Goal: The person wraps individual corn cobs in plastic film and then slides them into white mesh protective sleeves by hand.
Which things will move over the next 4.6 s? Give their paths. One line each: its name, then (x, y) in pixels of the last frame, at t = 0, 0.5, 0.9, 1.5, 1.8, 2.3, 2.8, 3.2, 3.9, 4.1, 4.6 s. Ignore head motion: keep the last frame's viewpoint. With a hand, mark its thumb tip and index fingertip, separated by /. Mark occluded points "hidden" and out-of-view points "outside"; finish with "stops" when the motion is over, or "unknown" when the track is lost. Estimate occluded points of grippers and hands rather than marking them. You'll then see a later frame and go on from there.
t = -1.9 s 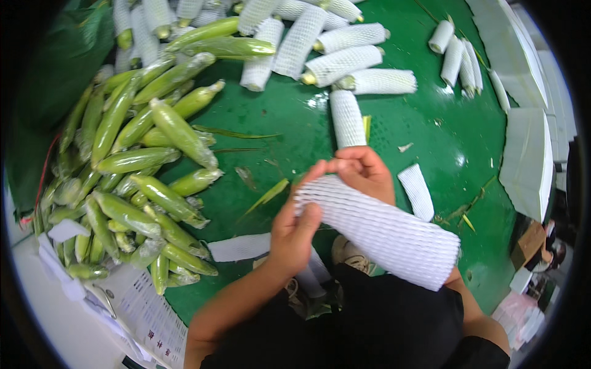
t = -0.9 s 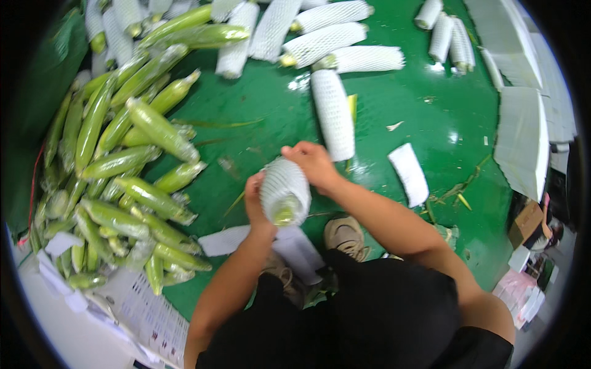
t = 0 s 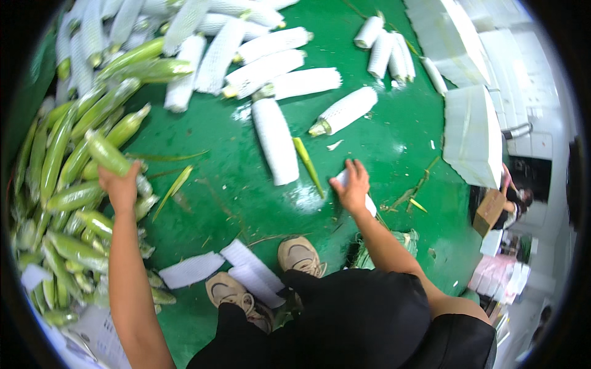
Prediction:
film-wrapped corn cob: (113, 159) (191, 223) (215, 227) (211, 213) (218, 219) (226, 226) (296, 100) (294, 109) stops
white mesh sleeve: (356, 192) (299, 198) (234, 258) (223, 267) (310, 261) (230, 232) (300, 98) (296, 111) stops
film-wrapped corn cob: (137, 210) (137, 210) (137, 210) (137, 210) (137, 210) (137, 210) (137, 210) (137, 210) (134, 210) (156, 203) hidden
white mesh sleeve: (191, 270) (191, 270) (191, 270) (191, 270) (191, 270) (191, 270) (192, 263) (224, 271) (223, 209) (267, 170) (292, 204)
left hand: (140, 162)/(108, 159) (185, 222)/(172, 211) (223, 212)/(217, 198) (228, 226)/(215, 215) (234, 229)/(237, 209) (208, 224)/(215, 214) (216, 252)/(202, 225) (225, 255)/(219, 230) (153, 209)/(148, 192) (175, 203)/(175, 189) (244, 233)/(242, 206)
right hand: (339, 178)/(353, 164) (305, 167)/(314, 161) (233, 206)/(230, 198) (251, 224)/(255, 211) (244, 212)/(224, 177) (232, 195)/(228, 193) (273, 162)/(260, 163) (231, 250)/(222, 228) (266, 203)/(275, 197) (283, 191)/(282, 184) (236, 180)/(226, 170)

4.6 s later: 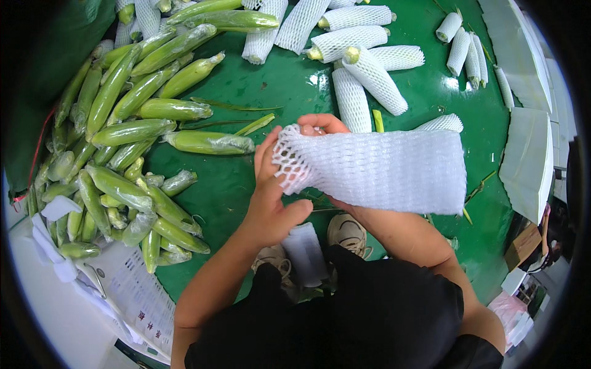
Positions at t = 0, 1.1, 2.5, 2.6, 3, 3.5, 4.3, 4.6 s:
film-wrapped corn cob: hidden (437, 79) (432, 68) stops
white mesh sleeve: (374, 170) (435, 85) (431, 65) stops
film-wrapped corn cob: (209, 143) (205, 128) (259, 176) (265, 179) (249, 177) (255, 173) (269, 180) (273, 182)
white mesh sleeve: hidden hidden (301, 230) (299, 226) (290, 212) (292, 213) (348, 148) (278, 183)
white mesh sleeve: hidden hidden (316, 190) (318, 198) (330, 172) stops
left hand: (306, 195)/(310, 165) (236, 149)/(231, 117) (276, 180)/(267, 170) (281, 180)/(272, 172) (246, 173)/(241, 159) (250, 171)/(250, 162) (268, 183)/(282, 160) (246, 180)/(255, 167)
right hand: (310, 136)/(300, 125) (301, 198)/(304, 183) (324, 158)/(330, 155) (309, 167)/(314, 164) (281, 215)/(274, 190) (284, 187)/(284, 183) (304, 136)/(295, 128) (276, 151)/(274, 148)

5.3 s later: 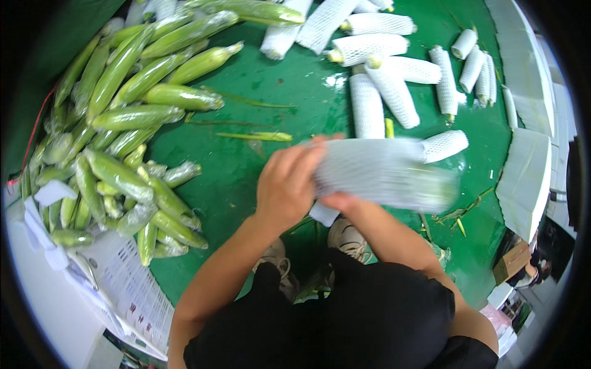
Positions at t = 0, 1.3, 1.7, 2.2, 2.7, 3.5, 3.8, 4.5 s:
film-wrapped corn cob: (392, 177) (434, 135) stops
white mesh sleeve: (379, 173) (436, 131) stops
film-wrapped corn cob: hidden (277, 171) (331, 150) (380, 133) (411, 122) (440, 69) stops
white mesh sleeve: (324, 213) (333, 191) (392, 245) (325, 181) (416, 121) (440, 71) stops
bunch of white mesh sleeves: hidden hidden hidden hidden (74, 300) (97, 288) (100, 287) (263, 193)
left hand: (311, 173)/(316, 154) (305, 194)/(288, 173) (319, 182)/(322, 162) (270, 166)/(281, 154) (305, 190)/(308, 159) (112, 283)/(101, 282) (117, 292)/(105, 290) (292, 219)/(261, 192)
right hand: (349, 144)/(329, 134) (356, 177)/(368, 173) (347, 173)/(340, 141) (312, 139)/(305, 139) (380, 112)/(359, 94) (296, 205)/(280, 189) (286, 223)/(272, 209) (300, 144)/(297, 130)

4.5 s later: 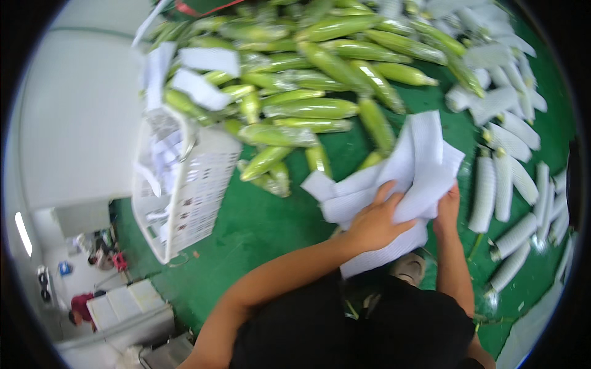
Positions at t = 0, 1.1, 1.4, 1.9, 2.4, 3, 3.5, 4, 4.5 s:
bunch of white mesh sleeves: (397, 194) (370, 219) stops
film-wrapped corn cob: (371, 161) (409, 163) (417, 159) (407, 163) (417, 165) (397, 178) (525, 213) stops
white mesh sleeve: hidden (432, 171) (415, 176) (415, 186) (464, 269) (392, 190) (526, 221) (531, 216) (531, 216)
film-wrapped corn cob: (377, 127) (377, 127) (377, 127) (377, 127) (377, 127) (377, 127) (404, 111) (420, 139) (443, 150)
white mesh sleeve: hidden (457, 190) (457, 190) (457, 190) (457, 190) (457, 190) (457, 190) (452, 216) (463, 179)
left hand: (408, 225)/(398, 191) (419, 169)/(410, 138) (428, 168)/(432, 153) (420, 171)/(424, 153) (418, 176)/(430, 169) (384, 165)/(392, 164) (432, 136)/(437, 119) (406, 145)/(407, 134) (418, 163)/(425, 151)
right hand: (439, 180)/(440, 169) (418, 191)/(419, 155) (426, 185)/(439, 161) (413, 189)/(431, 186) (450, 177)/(453, 167) (422, 160)/(420, 160) (470, 163)/(463, 162) (444, 204)/(456, 193) (478, 183)/(487, 182)

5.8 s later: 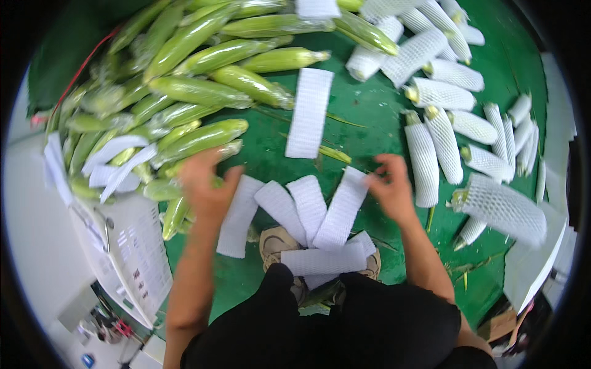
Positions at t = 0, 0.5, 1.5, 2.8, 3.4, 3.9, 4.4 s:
film-wrapped corn cob: (495, 208) (486, 173) stops
white mesh sleeve: (503, 210) (488, 175) stops
film-wrapped corn cob: (166, 189) (186, 202) (347, 170) (521, 99) (502, 48) stops
white mesh sleeve: (342, 208) (347, 216) (422, 172) (524, 100) (503, 47) stops
film-wrapped corn cob: hidden (201, 158) (201, 158) (213, 165) (353, 171) (337, 163) (336, 164)
white mesh sleeve: (309, 113) (309, 113) (309, 113) (344, 86) (367, 233) (317, 259) (401, 269)
left hand: (237, 171)/(223, 152) (194, 191)/(177, 177) (354, 173)/(361, 139) (227, 165)/(231, 150) (336, 164)/(333, 152) (329, 151)/(323, 147) (360, 185)/(345, 145)
right hand: (363, 183)/(378, 162) (350, 194)/(355, 179) (392, 158)/(377, 151) (361, 133)/(352, 114) (346, 180)/(364, 159) (317, 217)/(336, 198) (362, 188)/(364, 168)

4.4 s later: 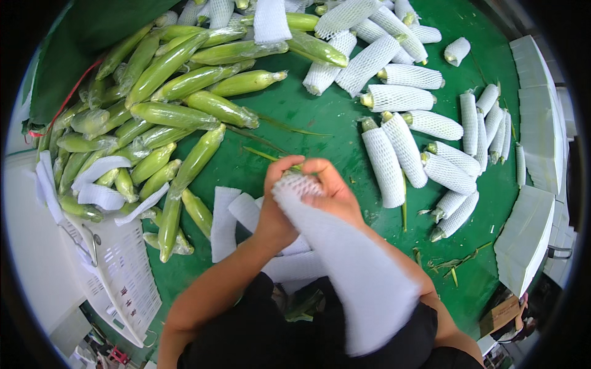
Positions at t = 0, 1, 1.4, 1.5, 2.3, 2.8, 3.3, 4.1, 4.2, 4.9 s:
film-wrapped corn cob: (294, 173) (297, 205) (466, 139) (469, 132) stops
white mesh sleeve: (356, 263) (294, 196) (463, 143) (470, 132) stops
film-wrapped corn cob: (198, 159) (198, 159) (204, 146) (222, 145) (246, 177) (264, 176) (276, 175) (277, 189) (277, 195) (484, 128)
white mesh sleeve: (292, 214) (292, 214) (292, 214) (288, 220) (291, 232) (399, 219) (347, 173) (274, 187) (275, 189) (485, 120)
film-wrapped corn cob: hidden hidden hidden hidden (190, 210) (190, 210) (190, 210) (190, 210) (190, 210) (183, 195)
left hand: (317, 191)/(300, 156) (283, 176)/(286, 169) (221, 147)/(209, 130) (225, 152)/(216, 133) (236, 164)/(234, 157) (302, 184)/(304, 169) (273, 186)/(278, 162) (249, 188)/(252, 193) (255, 187)/(256, 189) (189, 188)/(173, 182)
right hand: (312, 191)/(315, 175) (310, 166)/(302, 170) (314, 195)/(312, 177) (292, 220)/(286, 204) (278, 212)/(277, 210) (330, 191)/(338, 180) (310, 160)/(306, 150) (285, 171)/(283, 167) (284, 171)/(281, 166) (291, 225)/(292, 206)

